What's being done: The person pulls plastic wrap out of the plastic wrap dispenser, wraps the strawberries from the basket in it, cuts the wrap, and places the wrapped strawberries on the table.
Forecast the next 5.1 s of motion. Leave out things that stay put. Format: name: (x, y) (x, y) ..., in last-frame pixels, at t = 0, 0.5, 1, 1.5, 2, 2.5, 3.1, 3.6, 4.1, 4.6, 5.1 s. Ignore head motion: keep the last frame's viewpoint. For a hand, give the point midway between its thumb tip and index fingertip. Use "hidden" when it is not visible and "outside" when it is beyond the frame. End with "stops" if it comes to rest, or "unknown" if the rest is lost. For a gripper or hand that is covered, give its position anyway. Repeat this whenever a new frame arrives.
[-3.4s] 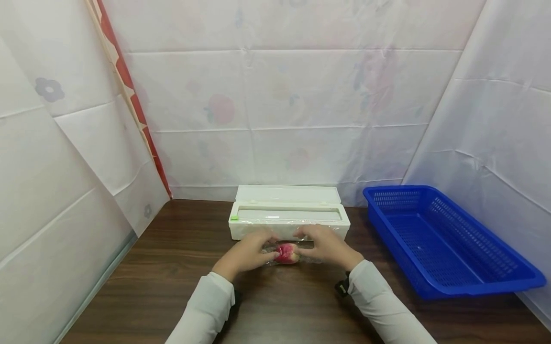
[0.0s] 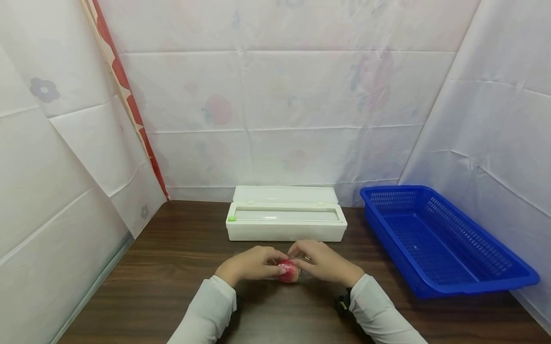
red and cream strawberry: (288, 270) (285, 269) (284, 266) (283, 265) (285, 265) (285, 264) (285, 261) (287, 254) (289, 249) (289, 247) (288, 245)
clear plastic wrap sheet: (288, 269) (283, 270) (282, 267) (282, 266) (284, 265) (284, 264) (285, 261) (287, 254) (289, 249) (289, 247) (288, 245)
left hand: (280, 267) (276, 263) (271, 262) (270, 260) (273, 262) (275, 267) (276, 264) (278, 254) (281, 248) stops
right hand: (283, 260) (283, 273) (281, 269) (280, 266) (278, 263) (280, 260) (280, 257) (283, 257) (284, 254) (284, 253) (286, 248)

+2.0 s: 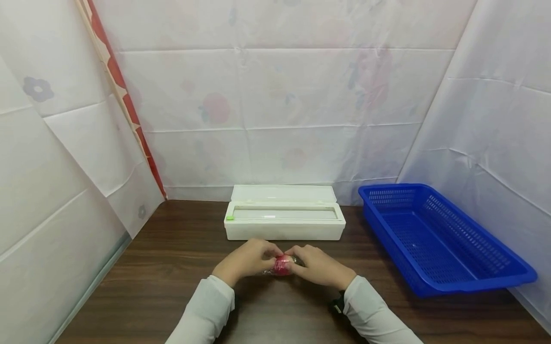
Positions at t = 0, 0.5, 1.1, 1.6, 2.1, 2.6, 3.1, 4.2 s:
red and cream strawberry: (283, 265) (284, 263) (283, 261) (285, 253) (287, 249) (287, 247) (287, 244) (289, 231)
clear plastic wrap sheet: (282, 265) (283, 263) (283, 261) (285, 253) (287, 249) (287, 247) (287, 244) (289, 231)
left hand: (272, 261) (274, 266) (274, 263) (277, 253) (279, 248) (280, 249) (278, 247) (283, 235)
right hand: (277, 262) (278, 259) (278, 256) (281, 256) (282, 253) (283, 252) (285, 247) (294, 230)

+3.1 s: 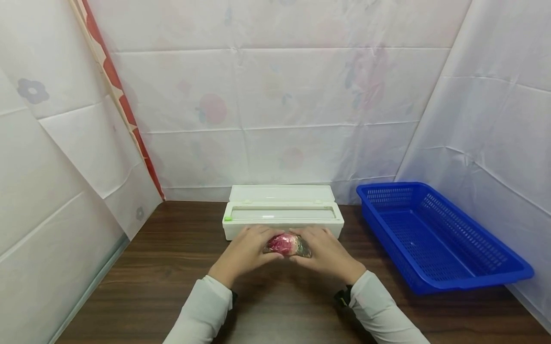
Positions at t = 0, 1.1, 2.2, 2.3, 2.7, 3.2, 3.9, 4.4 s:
red and cream strawberry: (285, 244) (287, 231) (289, 225) (289, 225) (288, 225) (288, 223) (293, 230) (285, 223)
clear plastic wrap sheet: (285, 244) (287, 231) (287, 227) (288, 227) (287, 226) (287, 225) (292, 231) (283, 225)
left hand: (276, 247) (281, 234) (281, 228) (281, 228) (280, 226) (280, 226) (286, 233) (276, 225)
right hand: (283, 247) (292, 230) (300, 218) (296, 219) (290, 228) (287, 236) (277, 250) (302, 218)

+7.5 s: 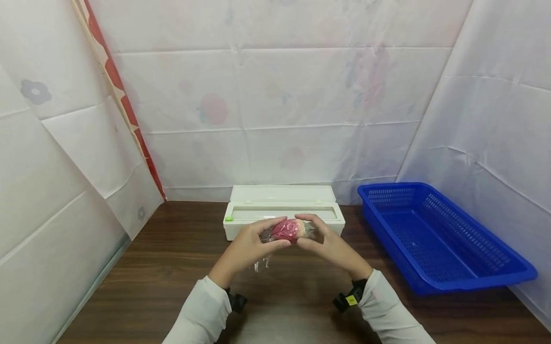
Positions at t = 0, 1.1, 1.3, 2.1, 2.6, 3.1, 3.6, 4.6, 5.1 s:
left hand: (282, 233) (270, 227) (269, 223) (269, 224) (271, 229) (269, 227) (270, 223) (275, 222) (277, 221)

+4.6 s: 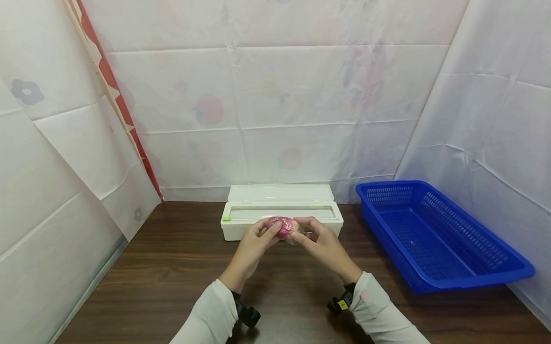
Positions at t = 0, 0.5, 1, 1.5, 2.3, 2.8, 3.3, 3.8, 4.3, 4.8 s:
right hand: (285, 228) (287, 222) (286, 225) (288, 224) (288, 224) (292, 229) (294, 219) (292, 222) stops

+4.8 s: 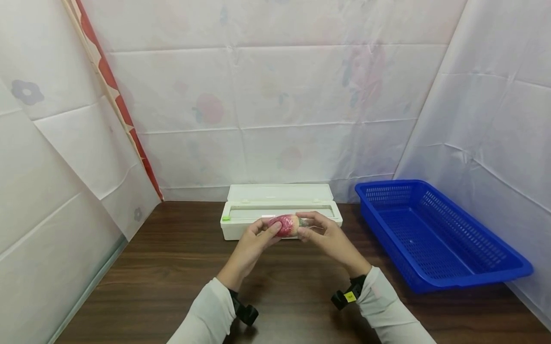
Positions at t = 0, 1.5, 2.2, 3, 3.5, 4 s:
red and cream strawberry: (286, 226) (285, 230) (286, 243) (285, 260) stops
clear plastic wrap sheet: (286, 226) (285, 230) (286, 243) (285, 260) stops
left hand: (273, 224) (268, 235) (268, 248) (266, 265) stops
right hand: (290, 223) (289, 228) (286, 245) (283, 260) stops

